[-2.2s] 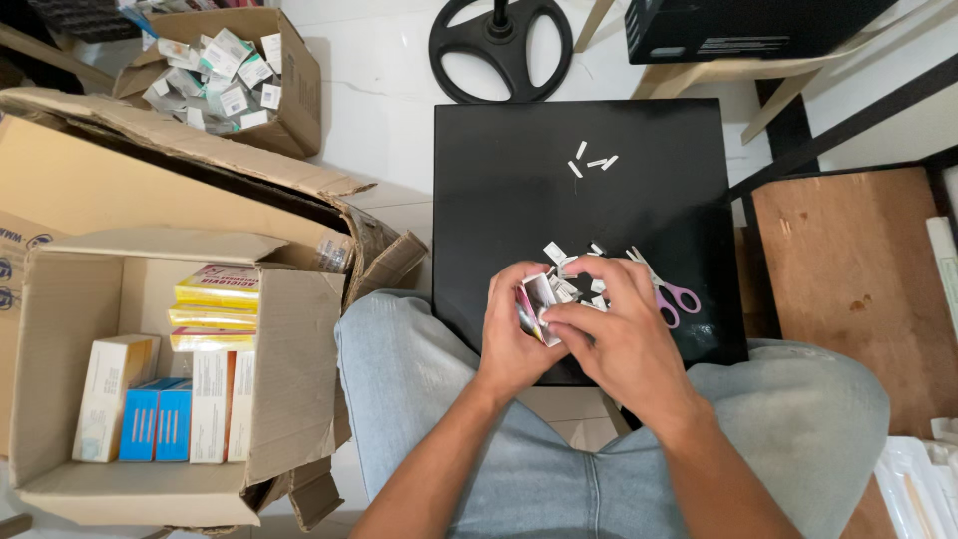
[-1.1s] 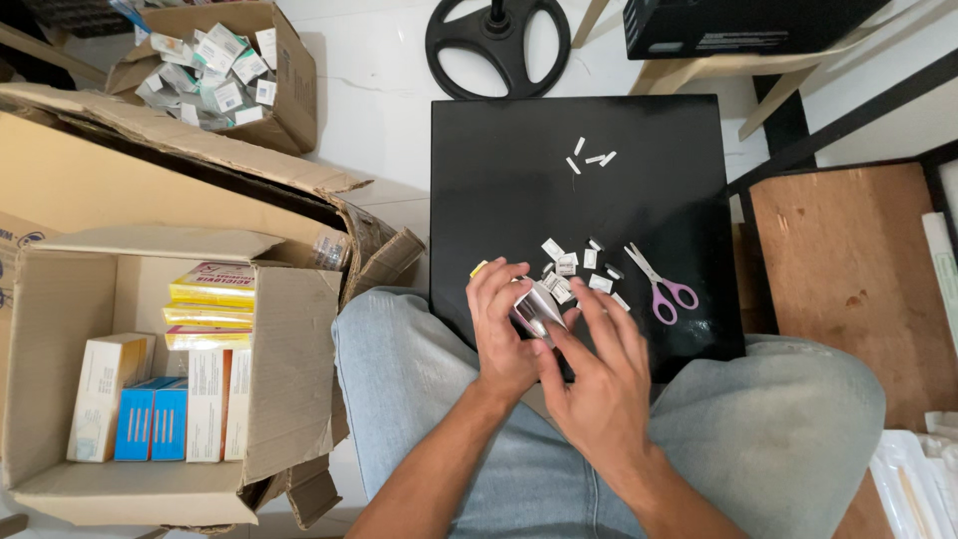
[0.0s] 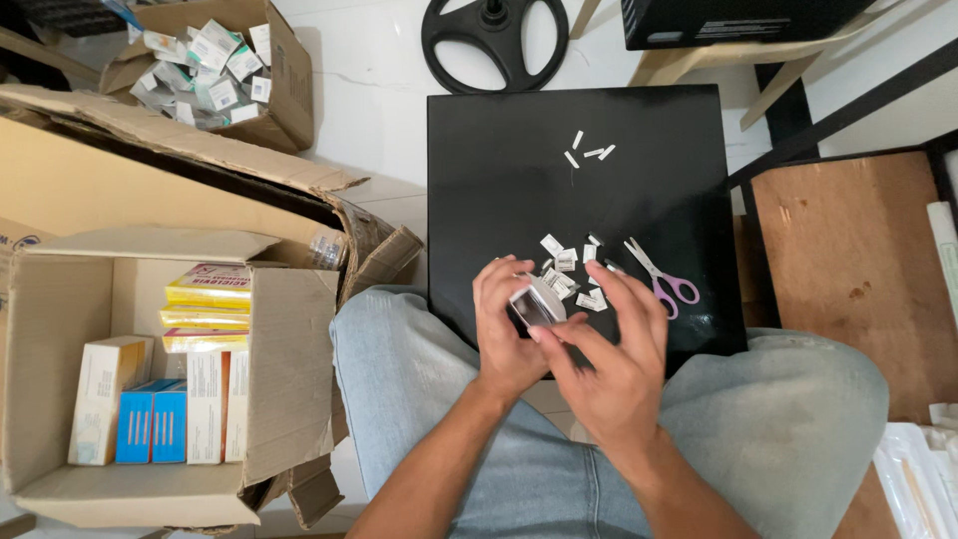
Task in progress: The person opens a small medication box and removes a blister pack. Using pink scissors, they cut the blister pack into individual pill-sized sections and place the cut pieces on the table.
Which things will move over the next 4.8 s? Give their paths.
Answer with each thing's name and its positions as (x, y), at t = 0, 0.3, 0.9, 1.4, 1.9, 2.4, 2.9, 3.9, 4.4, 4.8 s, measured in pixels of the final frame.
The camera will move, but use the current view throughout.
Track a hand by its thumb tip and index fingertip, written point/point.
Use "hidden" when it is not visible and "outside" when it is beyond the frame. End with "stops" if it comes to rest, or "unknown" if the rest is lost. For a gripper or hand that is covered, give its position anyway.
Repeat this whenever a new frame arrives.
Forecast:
yellow and pink medication box: (534, 304) (509, 282) (568, 317) (558, 303) (566, 316) (559, 305) (551, 295) (570, 315) (523, 282) (520, 284)
cut blister pack piece: (601, 277) (601, 277) (601, 277) (601, 277) (601, 277) (601, 277) (603, 290) (593, 314) hidden hidden
left hand: (584, 315)/(527, 278) (556, 296)/(498, 252) (605, 340)/(567, 275) (592, 323)/(551, 266) (595, 336)/(568, 276) (603, 329)/(556, 270) (598, 316)/(541, 257) (603, 335)/(568, 276) (572, 297)/(510, 252) (564, 289)/(498, 249)
right hand: (544, 335)/(560, 325) (622, 297)/(649, 254) (606, 296)/(609, 284) (617, 305)/(618, 293) (578, 341)/(580, 318) (620, 289)/(627, 270) (600, 297)/(604, 282) (598, 317)/(606, 298) (623, 278)/(627, 256) (563, 305)/(559, 290)

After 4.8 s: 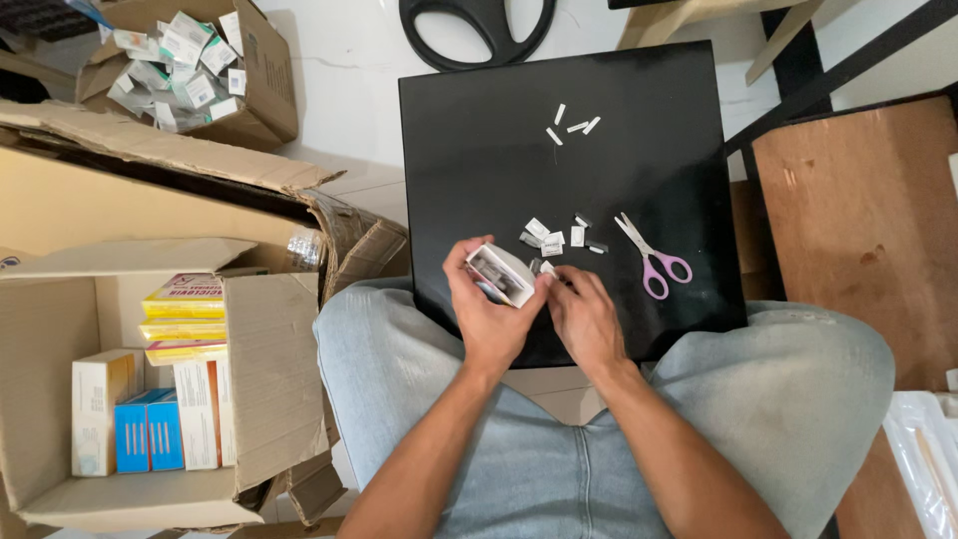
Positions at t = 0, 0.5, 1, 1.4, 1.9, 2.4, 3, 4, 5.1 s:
yellow and pink medication box: (500, 275) (533, 292) (532, 300) (529, 301) (480, 277) (503, 283) (519, 293) (505, 283) (529, 292)
left hand: (547, 278)/(476, 241) (574, 301)/(517, 255) (572, 318)/(517, 273) (572, 315)/(512, 264) (523, 281)/(456, 250) (548, 292)/(478, 255) (561, 303)/(493, 265) (550, 292)/(482, 255) (565, 310)/(510, 263)
right hand: (552, 292)/(546, 277) (600, 292)/(598, 269) (548, 324)/(541, 286) (563, 308)/(562, 290) (555, 279)/(550, 248) (578, 250)/(580, 236) (543, 303)/(545, 281) (579, 252)/(579, 229) (533, 323)/(538, 291)

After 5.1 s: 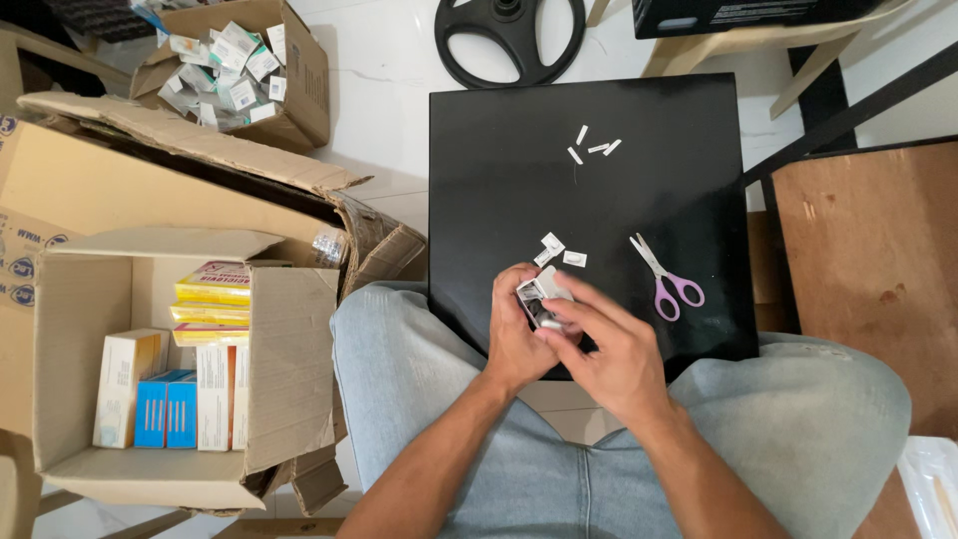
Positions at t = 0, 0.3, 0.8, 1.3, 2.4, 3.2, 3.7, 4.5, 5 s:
yellow and pink medication box: (543, 301) (542, 306) (553, 300) (539, 294) (552, 308) (550, 308) (495, 280) (551, 301) (556, 294)
cut blister pack piece: (543, 258) (543, 258) (543, 258) (543, 258) (543, 258) (543, 258) (551, 268) (560, 320) hidden
cut blister pack piece: (575, 258) (575, 258) (575, 258) (575, 258) (594, 260) hidden hidden hidden hidden
left hand: (577, 322)/(526, 271) (582, 322)/(531, 273) (571, 315)/(543, 279) (579, 311)/(519, 266) (586, 326)/(532, 275) (592, 326)/(531, 272) (539, 279)/(471, 261) (586, 322)/(535, 276) (588, 328)/(540, 277)
right hand: (544, 330)/(551, 298) (549, 321)/(548, 295) (543, 310)/(547, 299) (622, 260)/(619, 233) (591, 269)/(594, 255) (548, 306)/(556, 267) (554, 306)/(541, 278) (542, 322)/(549, 297) (537, 319)/(535, 293)

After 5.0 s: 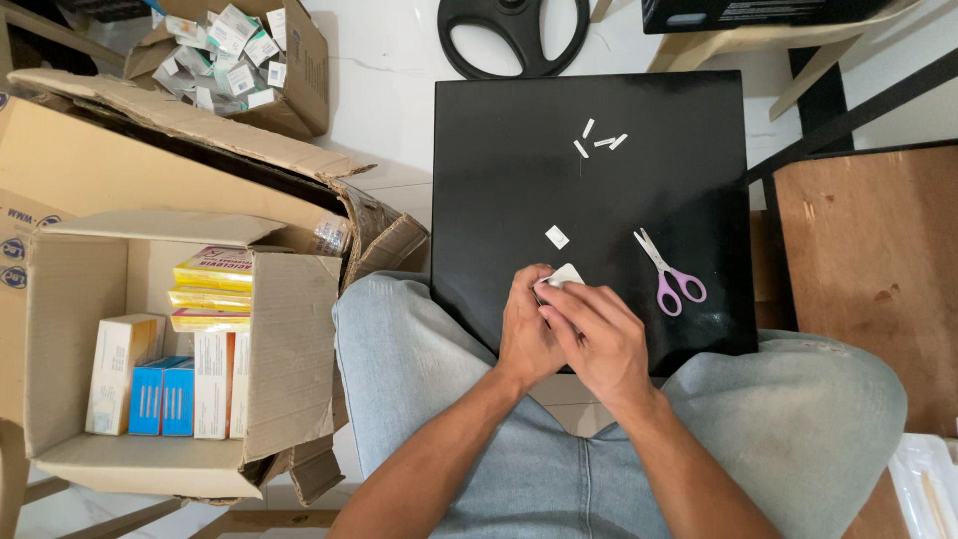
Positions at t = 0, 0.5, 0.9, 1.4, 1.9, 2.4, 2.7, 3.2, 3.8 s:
yellow and pink medication box: (558, 284) (557, 298) (501, 267) (527, 273) (551, 276) (551, 276) (549, 273) (574, 270) (576, 262)
cut blister pack piece: (557, 237) (557, 237) (557, 237) (583, 245) (554, 290) hidden hidden hidden hidden
left hand: (589, 319)/(543, 268) (589, 325)/(542, 268) (549, 272)/(472, 249) (568, 293)/(501, 256) (573, 308)/(523, 260) (578, 310)/(524, 262) (551, 304)/(512, 256) (554, 294)/(543, 266) (556, 282)/(546, 250)
right hand: (542, 307)/(542, 282) (536, 315)/(557, 282) (573, 261)/(572, 230) (588, 252)/(588, 223) (555, 300)/(552, 278) (564, 301)/(563, 286) (602, 274)/(600, 258) (585, 298)/(597, 268) (589, 286)/(620, 264)

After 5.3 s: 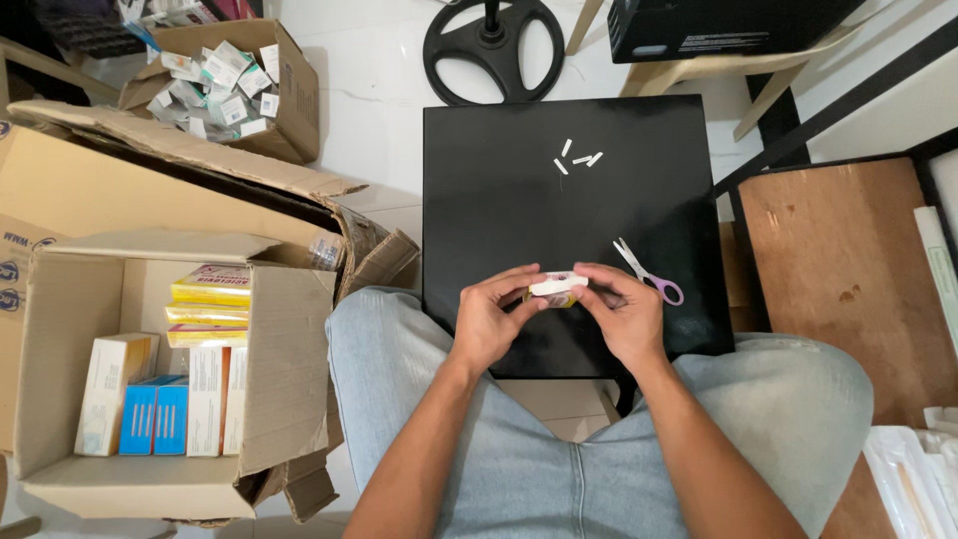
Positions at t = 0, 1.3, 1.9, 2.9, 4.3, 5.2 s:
yellow and pink medication box: (558, 287) (558, 291) (476, 240) (444, 145) stops
yellow and pink medication box: (211, 283) (211, 283) (211, 283) (211, 283) (211, 283) (217, 318)
thin white blister pack trimmings: (576, 157) (576, 157) (576, 157) (576, 157) (610, 178) (617, 176)
left hand: (541, 303)/(541, 277) (546, 299)/(538, 296) (474, 251)/(447, 248) (462, 171)/(453, 142) (451, 337)/(429, 294) (225, 321)/(188, 303)
right hand: (577, 291)/(577, 271) (572, 301)/(578, 294) (595, 273)/(608, 242) (565, 308)/(556, 281) (597, 204)/(602, 190) (237, 414)/(221, 372)

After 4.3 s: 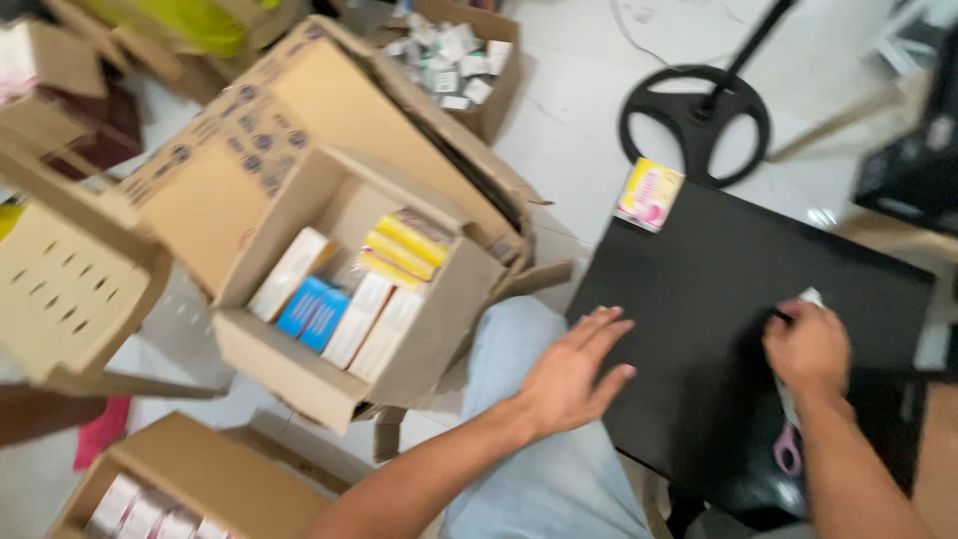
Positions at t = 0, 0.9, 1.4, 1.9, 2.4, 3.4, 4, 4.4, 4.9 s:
yellow and pink medication box: (416, 235) (420, 238) (422, 238) (512, 286) (748, 383) (732, 373) (718, 343) (714, 335) (714, 332)
pink scissors: (789, 434) (789, 434) (789, 434) (789, 434) (789, 434) (785, 421) (762, 405) (716, 449) (712, 447)
left hand: (623, 368)/(622, 320) (420, 244)/(392, 213) (412, 247)/(398, 209) (485, 261)/(479, 239) (759, 423)/(781, 348) (749, 409)/(760, 334) (736, 381)/(732, 307) (728, 370)/(737, 305) (729, 368)/(744, 308)
right hand: (781, 318)/(791, 307) (411, 328)/(414, 286) (416, 334)/(413, 298) (582, 329)/(606, 272) (768, 415)/(787, 386) (789, 441)/(812, 440) (760, 428)/(749, 417) (714, 481)/(708, 482) (712, 473)/(699, 479)

